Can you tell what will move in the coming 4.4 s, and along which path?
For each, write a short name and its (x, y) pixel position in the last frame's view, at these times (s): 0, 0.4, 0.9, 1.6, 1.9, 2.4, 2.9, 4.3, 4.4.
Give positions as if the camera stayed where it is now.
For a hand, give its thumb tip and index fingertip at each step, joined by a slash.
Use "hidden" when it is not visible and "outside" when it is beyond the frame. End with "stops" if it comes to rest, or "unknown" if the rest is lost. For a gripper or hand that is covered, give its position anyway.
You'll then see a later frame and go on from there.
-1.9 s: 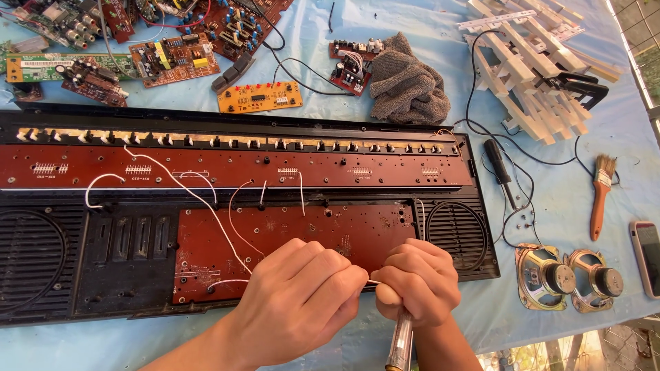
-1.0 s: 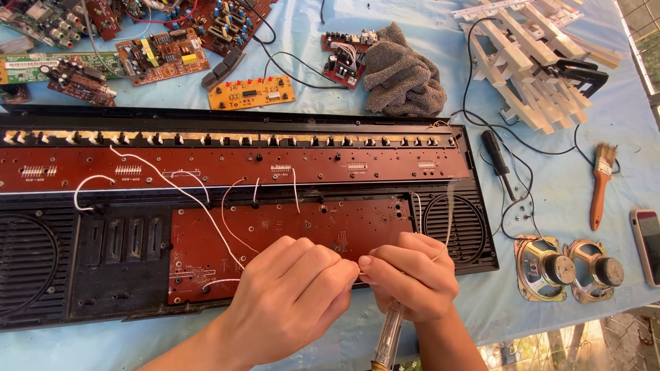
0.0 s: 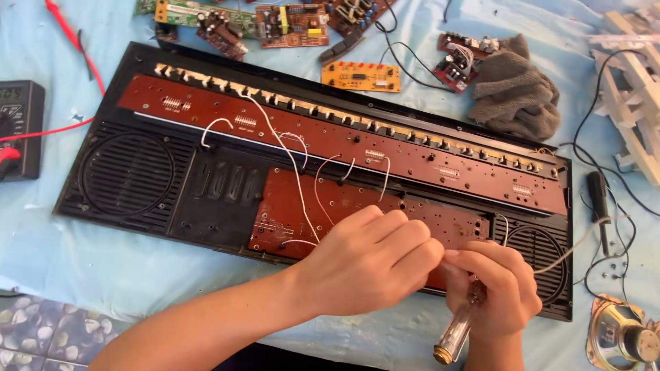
clear tester screwdriver with brass cap: (465, 314) (459, 309) (458, 315) (460, 322) (459, 323) (458, 329) (461, 331) (452, 348) (449, 350)
long white wire: (444, 256) (442, 253) (440, 258) (449, 261) (451, 264) (447, 272) (446, 274) (447, 293) (447, 294)
left hand: (432, 249)/(419, 255) (434, 247)/(415, 253) (436, 250)/(427, 251) (434, 252)/(428, 254) (433, 257)/(428, 261) (429, 262)/(424, 265) (432, 260)/(419, 270) (450, 303)/(435, 289) (452, 303)/(431, 295)
right hand: (453, 261)/(454, 256) (458, 262)/(456, 248) (454, 266)/(454, 258) (450, 264)/(455, 264) (452, 266)/(454, 269) (448, 274)/(454, 273) (452, 277)/(455, 275) (449, 299)/(456, 297) (447, 299)/(453, 301)

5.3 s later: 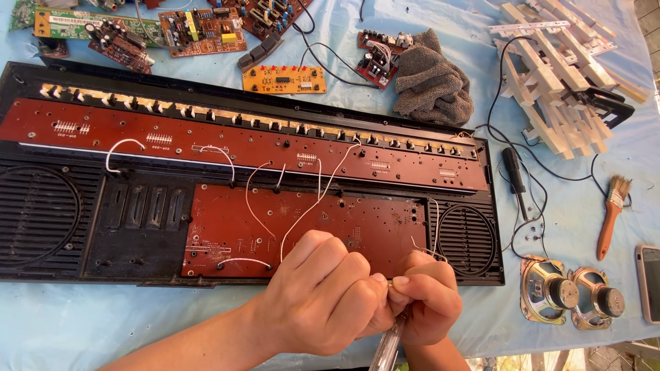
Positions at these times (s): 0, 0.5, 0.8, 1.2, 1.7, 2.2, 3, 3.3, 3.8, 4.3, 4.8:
clear tester screwdriver with brass cap: (392, 338) (391, 335) (398, 331) (429, 311) (484, 333) outside (496, 308) (487, 298) (474, 302) (485, 276) (412, 185)
long white wire: (390, 281) (392, 276) (394, 267) (399, 245) outside (410, 307) (402, 291) (405, 281) (407, 276) (410, 256) (277, 164)
left hand: (379, 283)/(360, 296) (380, 280)/(360, 293) (387, 268)/(374, 265) (381, 263)/(377, 250) outside (393, 294)/(412, 237) (409, 310)/(362, 326) (413, 308)/(366, 326) (407, 299)/(361, 323) (403, 282)/(361, 297) (234, 179)/(274, 160)
right hand: (389, 280)/(406, 282) (392, 277)/(405, 279) (402, 269)/(413, 267) (438, 250)/(427, 232) (487, 259)/(466, 272) (439, 339)/(454, 355) (444, 207)/(454, 262) (456, 206)/(455, 258) (477, 211)/(468, 270) (479, 192)/(472, 248) (408, 216)/(382, 203)

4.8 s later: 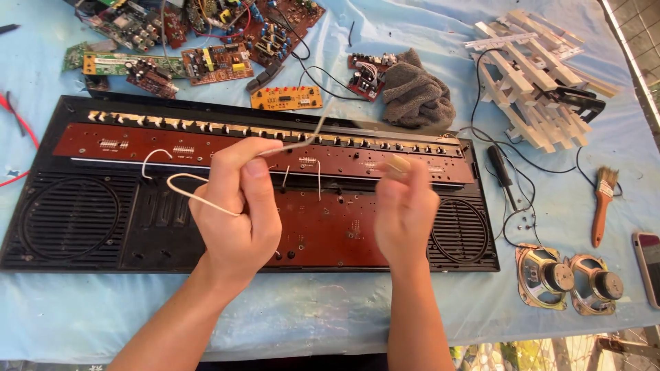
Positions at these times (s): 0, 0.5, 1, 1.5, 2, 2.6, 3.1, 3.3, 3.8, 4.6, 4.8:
clear tester screwdriver with brass cap: (395, 168) (331, 224) (338, 226) stops
long white wire: (284, 148) (323, 170) (328, 184) (371, 240) (389, 276) (385, 252) (386, 314) (386, 326) (403, 320) (288, 265) (280, 264)
left hand: (252, 160)/(281, 146) (297, 173)/(313, 164) (305, 193)/(315, 188) (346, 240)/(338, 245) (372, 282)/(314, 295) (382, 250)/(390, 230) (373, 298)/(352, 304) (376, 314)/(353, 319) (385, 306)/(361, 314) (312, 257)/(298, 270) (314, 257)/(307, 270)
right hand: (393, 193)/(374, 190) (326, 234)/(328, 221) (388, 224)/(433, 182) (484, 318)/(432, 270) (417, 265)/(420, 278) (394, 253)/(410, 275) (396, 313)/(427, 320) (388, 329)/(437, 334) (399, 324)/(444, 333) (466, 328)/(496, 347) (466, 341)/(498, 354)

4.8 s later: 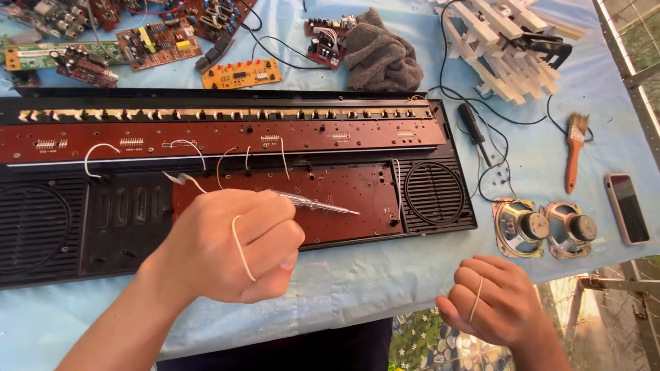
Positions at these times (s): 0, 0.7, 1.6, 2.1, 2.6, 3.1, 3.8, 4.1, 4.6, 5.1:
clear tester screwdriver with brass cap: (312, 203) (312, 203) (312, 203) (312, 203) hidden hidden (389, 209) (358, 224) (386, 210) (427, 151)
long white wire: (241, 249) (374, 300) (477, 255) (398, 242) (290, 190) (285, 179) (303, 201) (326, 217) (338, 216) (342, 195)
left hand: (271, 237)/(266, 251) (372, 280)/(369, 313) (474, 263)/(475, 252) (385, 279)/(367, 272) (276, 180)/(273, 174) (237, 163)/(238, 169) (149, 138)/(153, 146) (312, 251)/(313, 202) (305, 216)/(309, 231) (294, 217)/(319, 218)
right hand: (441, 300)/(475, 308) (394, 318)/(374, 322) (491, 341)/(480, 332) (439, 369)/(425, 239) (294, 200)/(290, 206) (288, 202)/(299, 200) (348, 201)/(346, 216) (323, 216)/(327, 222) (349, 210)/(347, 220) (436, 142)/(410, 134)

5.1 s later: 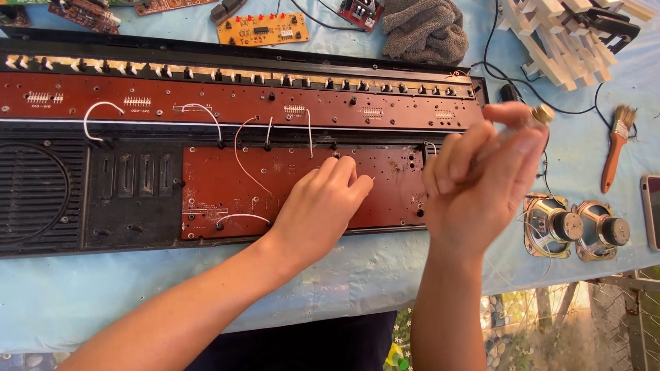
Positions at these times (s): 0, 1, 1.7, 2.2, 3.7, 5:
clear tester screwdriver with brass cap: (500, 144) (430, 162) (430, 160) (438, 162) (432, 164) (431, 158)
left hand: (318, 199)/(346, 203) (358, 186)/(358, 191) (355, 190)/(360, 191) (357, 187)/(360, 189) (360, 181)/(359, 191) (355, 182)/(362, 188)
right hand: (526, 136)/(490, 122) (479, 156)/(413, 178) (476, 154)/(413, 176) (485, 160)/(420, 179) (478, 161)/(413, 180) (482, 155)/(412, 170)

